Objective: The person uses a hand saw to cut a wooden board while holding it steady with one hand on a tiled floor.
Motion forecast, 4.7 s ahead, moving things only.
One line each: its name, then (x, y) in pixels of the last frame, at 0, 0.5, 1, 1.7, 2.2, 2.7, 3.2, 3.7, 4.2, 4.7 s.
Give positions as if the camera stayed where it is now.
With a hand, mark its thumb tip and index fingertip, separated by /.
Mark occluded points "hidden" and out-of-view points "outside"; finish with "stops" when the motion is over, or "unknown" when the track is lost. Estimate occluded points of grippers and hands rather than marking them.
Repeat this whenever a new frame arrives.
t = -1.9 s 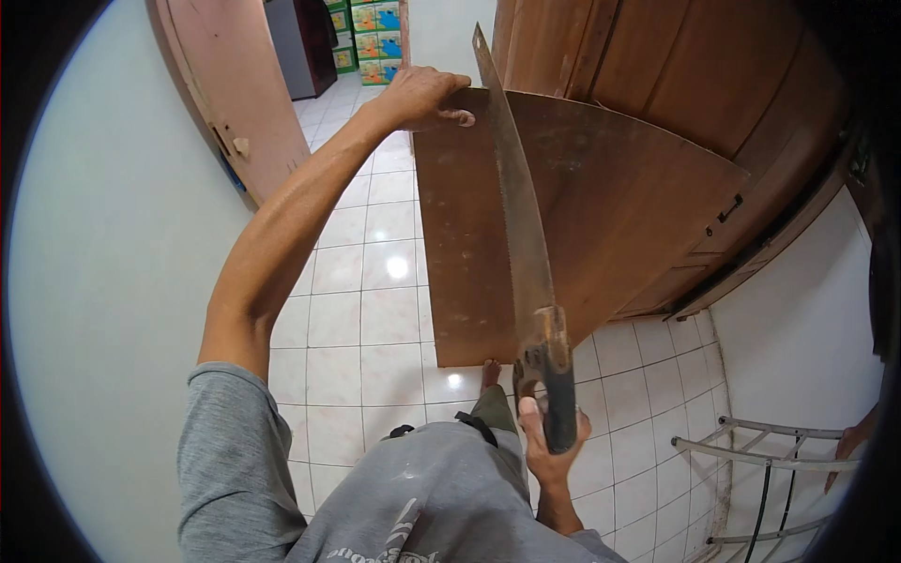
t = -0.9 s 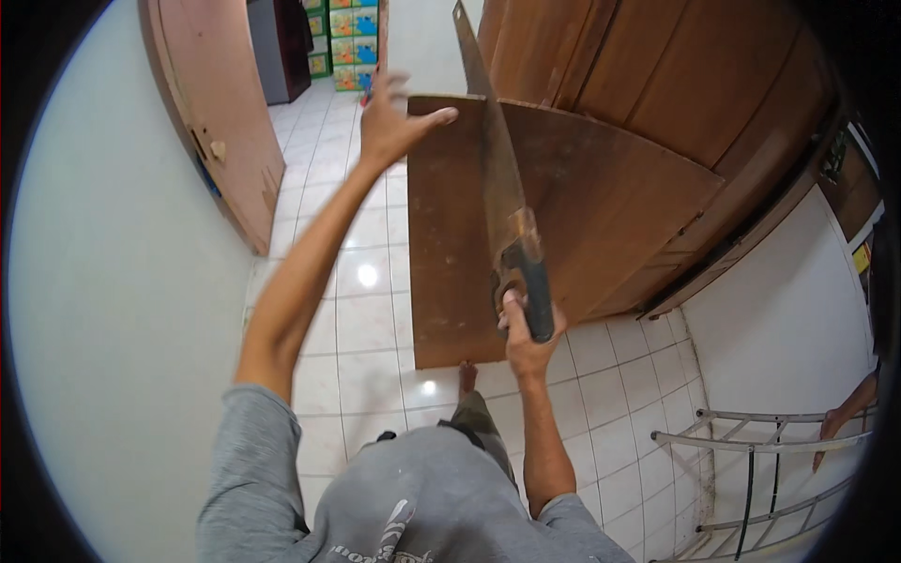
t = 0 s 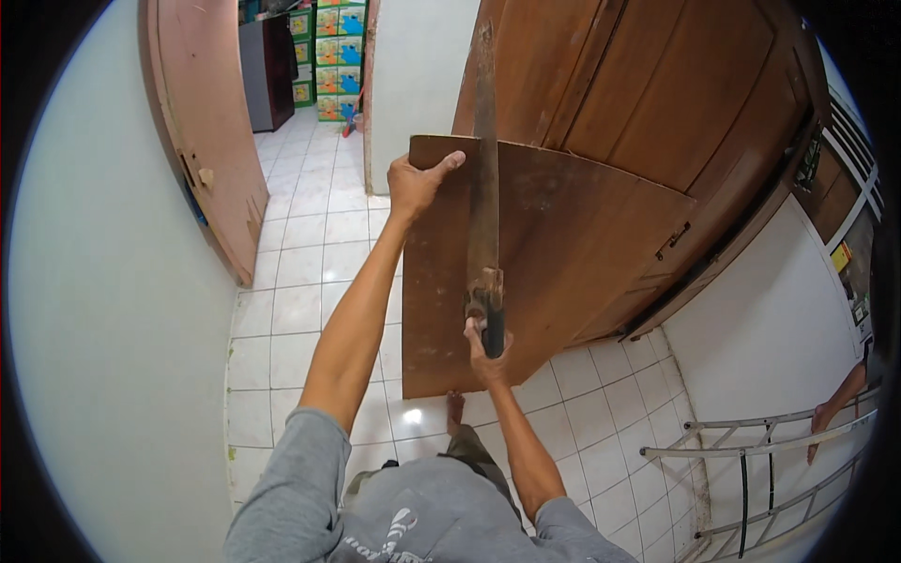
hand saw with black handle: (484, 218) (509, 239) (500, 231) (476, 223) (520, 241) (532, 242) (518, 241) (495, 231) (478, 229) (470, 225)
brown plywood board: (521, 260) (518, 264) (517, 258) (528, 247) (521, 254) (523, 257) (520, 251) (524, 246) (532, 234) (530, 235)
right hand: (471, 319)/(472, 326) (514, 352)/(519, 370) (503, 340)/(504, 361) (457, 334)/(463, 338) (530, 359)/(536, 375) (557, 345)/(564, 361) (531, 347)/(537, 365) (476, 348)/(488, 361) (451, 327)/(461, 342) (451, 322)/(457, 328)

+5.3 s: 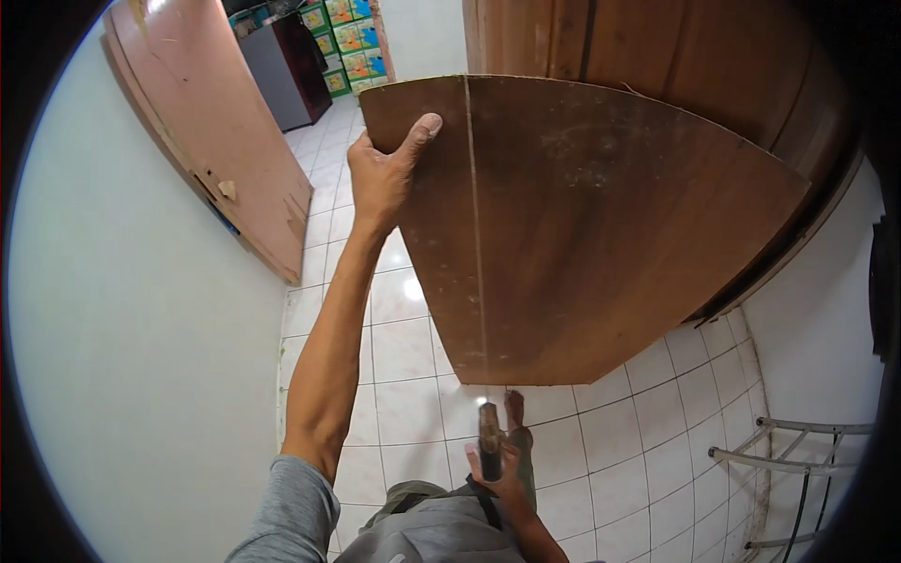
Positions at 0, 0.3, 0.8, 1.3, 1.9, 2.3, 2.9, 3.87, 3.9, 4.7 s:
hand saw with black handle: (480, 289) (479, 285) (487, 279) (508, 294) (490, 268) (502, 266) (510, 293) (526, 263) (524, 264) (514, 238)
brown plywood board: (559, 215) (562, 218) (577, 229) (574, 243) (576, 228) (566, 223) (557, 228) (560, 229) (564, 229) (580, 247)
left hand: (438, 118)/(422, 119) (438, 114)/(422, 114) (442, 125)/(423, 122) (440, 133)/(418, 129) (442, 156)/(429, 155) (450, 159)/(432, 159) (448, 158)/(435, 160) (455, 163)/(439, 162) (455, 161)/(437, 160) (461, 171)/(446, 165)
right hand: (468, 448)/(472, 440) (479, 443)/(484, 433) (500, 438)/(509, 430) (509, 446)/(520, 455) (481, 389)/(487, 400) (482, 385)/(488, 385) (496, 441)/(500, 440) (534, 393)/(532, 410) (534, 369)/(532, 387) (487, 359)/(493, 358)

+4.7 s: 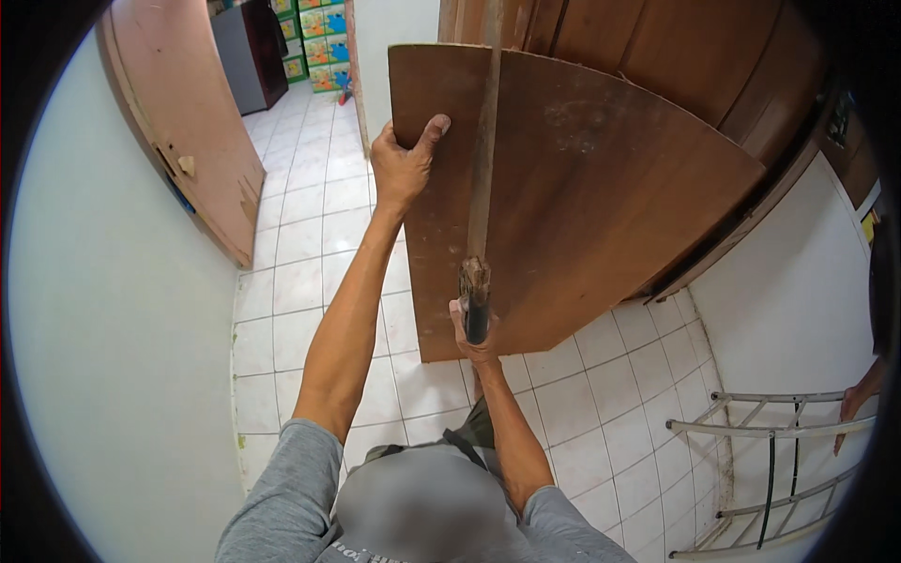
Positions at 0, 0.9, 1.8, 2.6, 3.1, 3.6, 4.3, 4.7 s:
hand saw with black handle: (480, 197) (500, 229) (503, 227) (496, 228) (506, 228) (506, 231) (505, 204) (490, 205)
brown plywood board: (546, 193) (549, 191) (550, 200) (530, 172) (541, 173) (528, 153) (533, 159) (537, 160)
right hand: (454, 312)/(460, 312) (483, 375)/(490, 379) (485, 347)/(489, 354) (481, 342)/(490, 365) (500, 336)/(506, 351) (503, 347)/(506, 353) (478, 315)/(487, 306) (470, 323)/(476, 313)

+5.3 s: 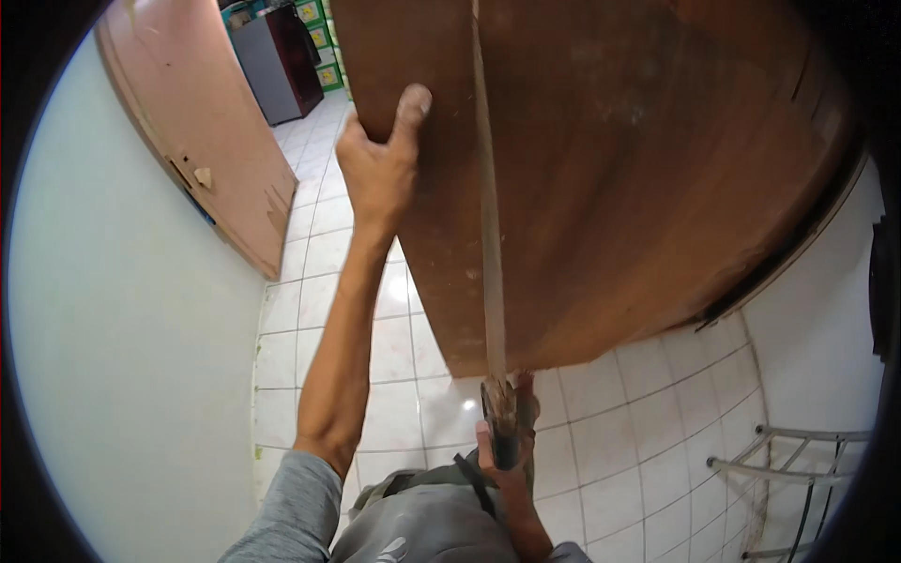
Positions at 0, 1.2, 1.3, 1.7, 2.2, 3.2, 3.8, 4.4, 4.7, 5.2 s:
hand saw with black handle: (491, 260) (562, 491) (548, 530) outside (411, 521) (436, 400) (462, 287) (455, 324) (462, 422) (426, 515)
brown plywood board: (570, 166) (586, 240) (578, 263) (456, 370) (504, 310) (515, 244) (515, 244) (534, 249) (545, 275) (532, 301)
left hand: (430, 88)/(403, 96) (400, 186)/(387, 179) (380, 198)/(368, 187) (266, 263)/(278, 235) (311, 232)/(327, 226) (365, 177)/(372, 183) (369, 184)/(371, 186) (374, 179)/(379, 182) (369, 199)/(378, 195) (353, 225)/(366, 218)
right hand: (479, 431)/(501, 414) outside outside unknown

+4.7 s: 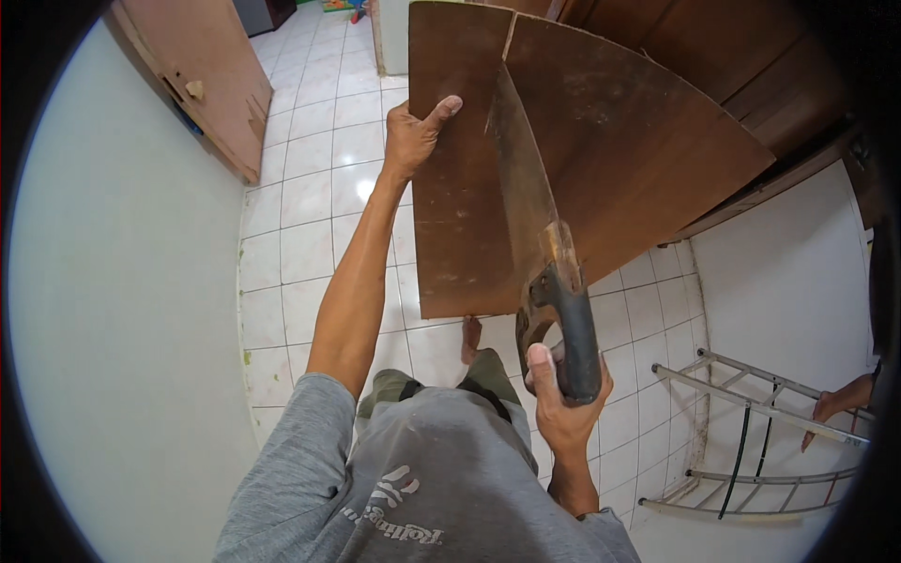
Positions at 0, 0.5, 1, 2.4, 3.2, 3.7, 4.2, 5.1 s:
hand saw with black handle: (532, 211) (565, 200) (534, 192) (505, 192) (497, 187) (540, 208) (530, 188) (544, 164)
brown plywood board: (556, 155) (552, 165) (546, 158) (559, 165) (558, 140) (565, 159) (556, 149) (532, 110)
left hand: (458, 98)/(450, 97) (459, 112)/(450, 110) (454, 108)/(433, 106) (532, 42)/(477, 14) (470, 13)/(449, 17) (491, 20)/(469, 15) (462, 112)/(444, 104) (465, 101)/(460, 104)
right hand: (528, 345)/(538, 355) (593, 308)/(603, 332) (552, 274)/(556, 288) (497, 284)/(501, 293) (491, 284)/(496, 295) (536, 330)/(544, 349) (530, 271)/(538, 291) (560, 266)/(562, 271)

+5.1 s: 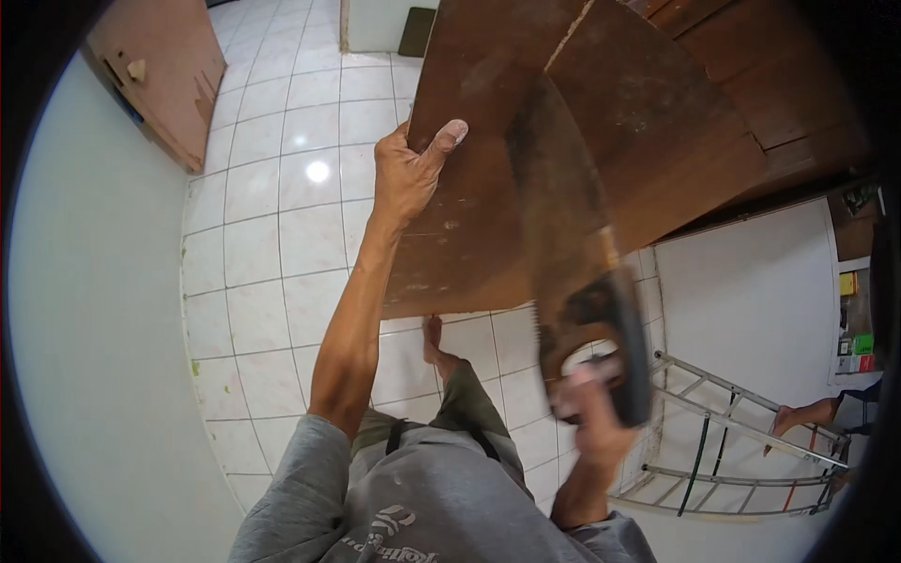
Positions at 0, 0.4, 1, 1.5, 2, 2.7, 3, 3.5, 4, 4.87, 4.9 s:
hand saw with black handle: (566, 232) (538, 234) (526, 228) (503, 271) (493, 288) (467, 306) (494, 284) (460, 300) (458, 324) (482, 320) (483, 323)
brown plywood board: (556, 148) (556, 141) (525, 180) (498, 221) (500, 212) (503, 216) (510, 227) (498, 216) (500, 206) (513, 243) (513, 249)
left hand: (466, 123)/(453, 121) (465, 120)/(442, 119) (471, 118)/(448, 106) (463, 120)/(438, 77) (470, 81)/(410, 41) (467, 76)/(418, 37) (491, 90)/(435, 51) (460, 81)/(409, 48) (447, 51)/(406, 15) (470, 108)/(446, 62) (472, 120)/(453, 70)
right hand: (574, 372)/(576, 381) (528, 363)/(536, 358) (496, 340)/(504, 330) (477, 316)/(484, 307) (470, 290)/(469, 302) (458, 331)/(453, 336) (475, 294)/(470, 303) (454, 322)/(454, 328) (444, 353)/(444, 361) (464, 319)/(465, 325) (463, 320)/(463, 327)

